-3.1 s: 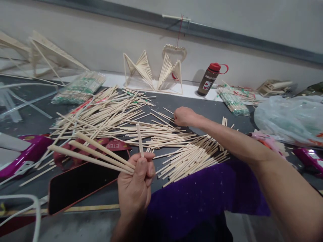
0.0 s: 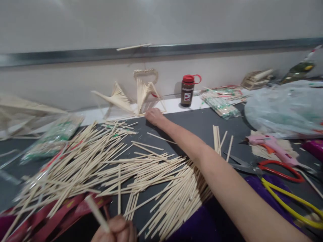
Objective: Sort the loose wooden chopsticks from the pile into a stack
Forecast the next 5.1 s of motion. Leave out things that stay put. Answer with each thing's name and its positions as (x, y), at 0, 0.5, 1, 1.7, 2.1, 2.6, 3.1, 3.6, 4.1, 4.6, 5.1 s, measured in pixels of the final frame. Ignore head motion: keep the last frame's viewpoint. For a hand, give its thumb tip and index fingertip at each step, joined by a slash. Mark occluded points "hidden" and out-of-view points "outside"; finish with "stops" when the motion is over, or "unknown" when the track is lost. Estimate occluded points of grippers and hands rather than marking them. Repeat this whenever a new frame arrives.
bunch of wooden chopsticks: hidden outside outside outside outside outside outside outside outside (87, 241) outside
chopsticks in green-printed wrapper: (119, 129) (119, 129) (119, 129) (108, 134) (132, 140) (161, 141) (161, 148) (165, 154) (147, 140) (99, 164) (99, 164)
right hand: (149, 116)/(149, 117) (158, 119)/(156, 119) (157, 154)/(158, 153) (125, 134)/(125, 133) (154, 142)/(151, 139) (180, 153)/(180, 153) (174, 154)/(177, 157) (183, 167)/(187, 163) (167, 144)/(169, 145) (89, 147)/(100, 144) (98, 142)/(104, 143)

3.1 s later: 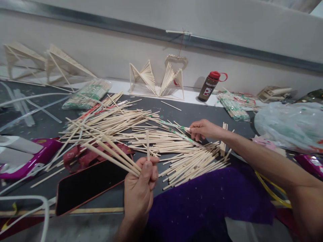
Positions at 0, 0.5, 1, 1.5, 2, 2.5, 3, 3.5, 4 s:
bunch of wooden chopsticks: (119, 157) (116, 157) (129, 160) (131, 161) (133, 164) (134, 165) (134, 164) (131, 165) (128, 162)
chopsticks in green-printed wrapper: (177, 126) (177, 132) (167, 116) (121, 125) stops
left hand: (149, 160)/(157, 162) (150, 160)/(156, 161) (151, 163)/(159, 165) (149, 165)/(160, 168) (146, 169)/(159, 172) (147, 170)/(160, 173) (145, 170)/(161, 171) (144, 169)/(160, 172) (147, 165)/(159, 169)
right hand: (189, 132)/(190, 135) (193, 144)/(196, 142) (186, 121)/(186, 124) (121, 108)/(127, 109) (126, 106)/(129, 109) (134, 99)/(134, 99) (139, 104)/(141, 105) (136, 106)/(138, 102) (148, 124)/(152, 124)

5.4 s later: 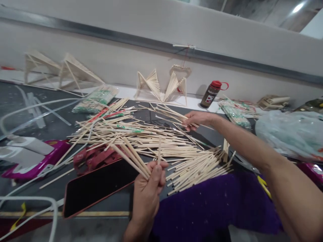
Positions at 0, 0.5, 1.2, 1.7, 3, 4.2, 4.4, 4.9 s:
bunch of wooden chopsticks: (133, 159) (135, 156) (132, 157) (131, 156) (128, 157) (124, 135) (118, 144) (117, 171)
small handful of bare chopsticks: (173, 115) (190, 125) (186, 128) (186, 128) hidden hidden hidden hidden
single wooden chopstick: hidden hidden (184, 123) (186, 118) (179, 129) (174, 148) (175, 146) (172, 149)
left hand: (161, 163)/(166, 165) (161, 161)/(166, 163) (160, 162)/(165, 164) (161, 162)/(166, 163) (160, 160)/(159, 160) (169, 138)/(168, 139) (174, 141)/(171, 139) (179, 147)/(176, 144)
right hand: (183, 125)/(186, 129) (194, 128)/(200, 132) (193, 125)/(192, 127) (191, 128)/(194, 128) (191, 148)/(193, 148) (181, 146)/(181, 157) (179, 144)/(182, 154) (175, 149)/(178, 160)

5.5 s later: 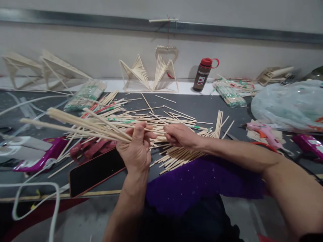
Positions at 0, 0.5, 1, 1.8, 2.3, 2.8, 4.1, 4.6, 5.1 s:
bunch of wooden chopsticks: (93, 126) (115, 120) (120, 120) (148, 122) (152, 123) (150, 124) (153, 125) (156, 126) (156, 126)
single wooden chopstick: (155, 131) (158, 139) (158, 139) (164, 135) (165, 140) (164, 141) (168, 141) stops
left hand: (142, 124)/(145, 125) (148, 125)/(152, 125) (151, 126)/(154, 126) (170, 133)/(169, 138) (171, 134)/(167, 139) (170, 133)/(169, 138) (172, 136)/(174, 140) (174, 138)/(172, 142) (172, 137)/(176, 141)
right hand: (163, 130)/(171, 140) (168, 148)/(175, 152) (164, 145)/(169, 152) (161, 104)/(160, 112) (163, 110)/(167, 116) (163, 112)/(167, 116) (172, 114)/(172, 116) (173, 119)/(170, 122) (174, 116)/(173, 118)

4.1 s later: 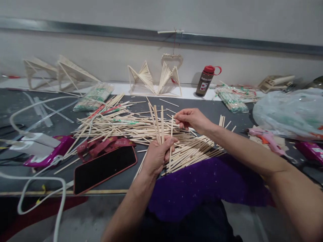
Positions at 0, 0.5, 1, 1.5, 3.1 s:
left hand: (176, 138)/(178, 142) (178, 140)/(175, 143) (175, 138)/(179, 143) (177, 139)/(180, 143) (181, 141)/(178, 146)
right hand: (176, 116)/(176, 119) (177, 122)/(174, 124) (178, 119)/(177, 120) (173, 120)/(175, 121) (287, 88)/(279, 92)

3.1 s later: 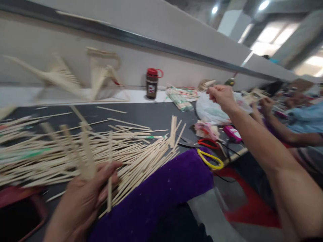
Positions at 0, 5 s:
bunch of wooden chopsticks: (78, 153) (4, 227)
left hand: (119, 166)/(119, 171) (77, 207)/(78, 218)
right hand: (208, 91)/(205, 95) (108, 118)/(108, 119)

